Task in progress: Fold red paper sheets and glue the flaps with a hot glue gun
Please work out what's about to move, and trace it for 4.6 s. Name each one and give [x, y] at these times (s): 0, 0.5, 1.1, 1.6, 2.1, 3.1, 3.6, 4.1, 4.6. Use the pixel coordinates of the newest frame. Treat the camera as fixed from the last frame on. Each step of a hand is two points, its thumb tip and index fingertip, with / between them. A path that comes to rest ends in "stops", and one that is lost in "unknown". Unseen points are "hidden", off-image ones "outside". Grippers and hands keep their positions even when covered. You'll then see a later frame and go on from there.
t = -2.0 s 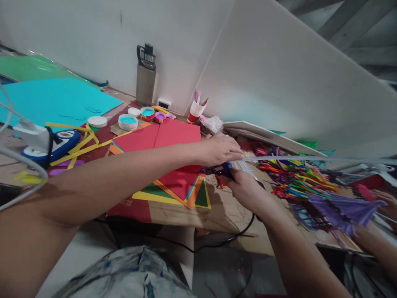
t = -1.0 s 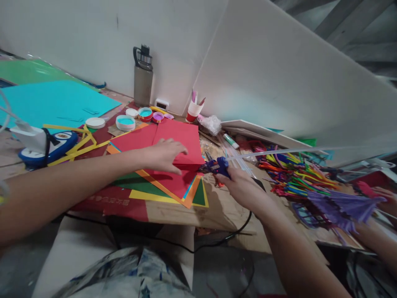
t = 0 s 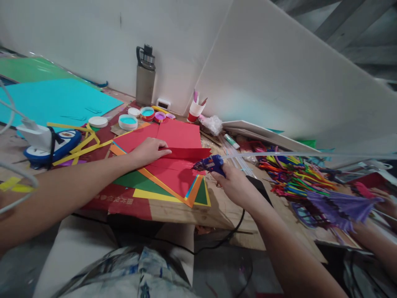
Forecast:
blue hot glue gun: [211, 165] [224, 168] [218, 159] [209, 164] [205, 162] [202, 162] [217, 163] [220, 166] [223, 163]
right hand: [214, 171]/[215, 174] [225, 173]/[227, 179] [219, 165]/[219, 168] [210, 170]/[210, 173] [208, 169]/[210, 172] [205, 168]/[206, 172] [217, 170]/[220, 175] [220, 171]/[223, 177] [223, 168]/[224, 172]

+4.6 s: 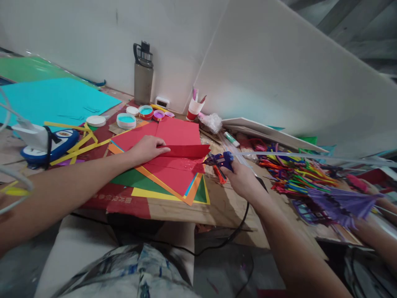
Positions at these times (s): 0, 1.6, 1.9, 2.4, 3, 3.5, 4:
blue hot glue gun: [223, 161] [236, 149] [223, 146] [219, 149] stops
left hand: [170, 149]/[163, 152] [170, 151]/[165, 153] [168, 155]/[167, 155] [168, 160]/[167, 159] [175, 159]/[176, 150] [173, 163]/[170, 143] [171, 165]/[166, 142]
right hand: [222, 166]/[224, 170] [233, 147]/[235, 151] [224, 146]/[222, 149] [222, 152]/[224, 155] [187, 144]/[188, 133] [173, 152]/[178, 140] unknown

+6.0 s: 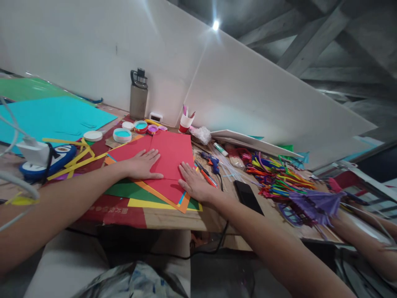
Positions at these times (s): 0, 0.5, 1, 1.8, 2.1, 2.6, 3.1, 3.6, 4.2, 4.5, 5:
blue hot glue gun: [212, 161] [212, 161] [212, 161] [212, 161] [212, 161] [212, 161] [212, 161] [211, 161] [211, 161] [219, 159] [209, 164]
left hand: [164, 177]/[160, 155] [154, 173]/[161, 159] [154, 167]/[159, 165] [154, 171]/[161, 161] [156, 167]/[159, 161] [158, 180]/[158, 181] [152, 177]/[153, 179] [158, 175]/[159, 174] [159, 173]/[159, 172] [160, 172]/[157, 172] [159, 170]/[152, 172]
right hand: [179, 179]/[180, 166] [166, 179]/[165, 168] [171, 172]/[168, 173] [178, 169]/[174, 169] [179, 168]/[174, 168] [181, 165]/[180, 163] [172, 170]/[172, 166] [201, 156]/[198, 156] [211, 165]/[211, 162] [215, 162]/[213, 161] [206, 177]/[209, 167]

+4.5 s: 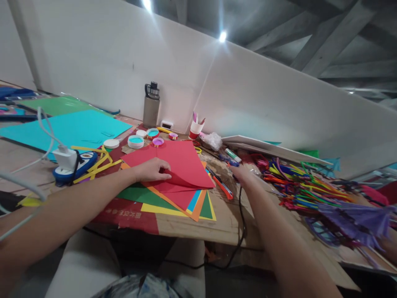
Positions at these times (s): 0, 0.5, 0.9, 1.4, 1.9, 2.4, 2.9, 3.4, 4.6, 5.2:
blue hot glue gun: [232, 165] [221, 170] [206, 177] [199, 181] [196, 182] [199, 182] [207, 185] [212, 186] [185, 182] [182, 184]
right hand: [227, 167]/[226, 166] [219, 183]/[221, 173] [207, 192]/[206, 176] [203, 193]/[202, 177] [199, 191]/[197, 181] [202, 190]/[200, 184] [210, 193]/[208, 187] [215, 195]/[214, 189] [190, 191]/[189, 188] [186, 193]/[184, 189]

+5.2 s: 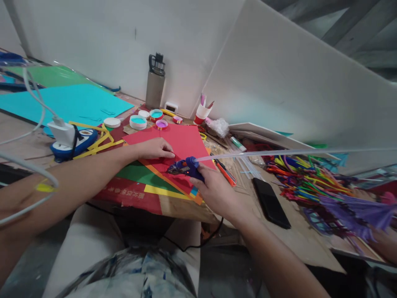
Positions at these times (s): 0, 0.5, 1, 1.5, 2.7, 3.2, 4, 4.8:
blue hot glue gun: [187, 167] [197, 169] [199, 169] [188, 168] [185, 162] [211, 169] stops
right hand: [190, 176]/[188, 173] [202, 178]/[200, 177] [204, 178]/[203, 178] [193, 177]/[191, 173] [189, 172]/[187, 164] [213, 177]/[213, 174] [211, 179]/[209, 175] [214, 181]/[211, 178]

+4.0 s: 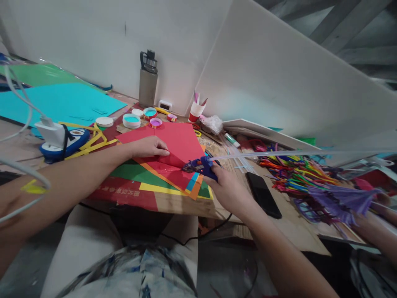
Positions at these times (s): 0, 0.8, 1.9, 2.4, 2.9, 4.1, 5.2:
blue hot glue gun: [202, 166] [204, 167] [183, 162] [194, 165] [215, 164] [200, 164] [224, 151]
left hand: [169, 154]/[160, 158] [169, 155]/[159, 158] [169, 155]/[163, 159] [170, 155]/[162, 160] [164, 162]/[169, 163] unknown
right hand: [205, 175]/[203, 171] [208, 176]/[206, 174] [187, 171]/[186, 166] [197, 174]/[196, 172] [219, 172]/[220, 172] [203, 173]/[204, 174] [194, 146]/[196, 136]

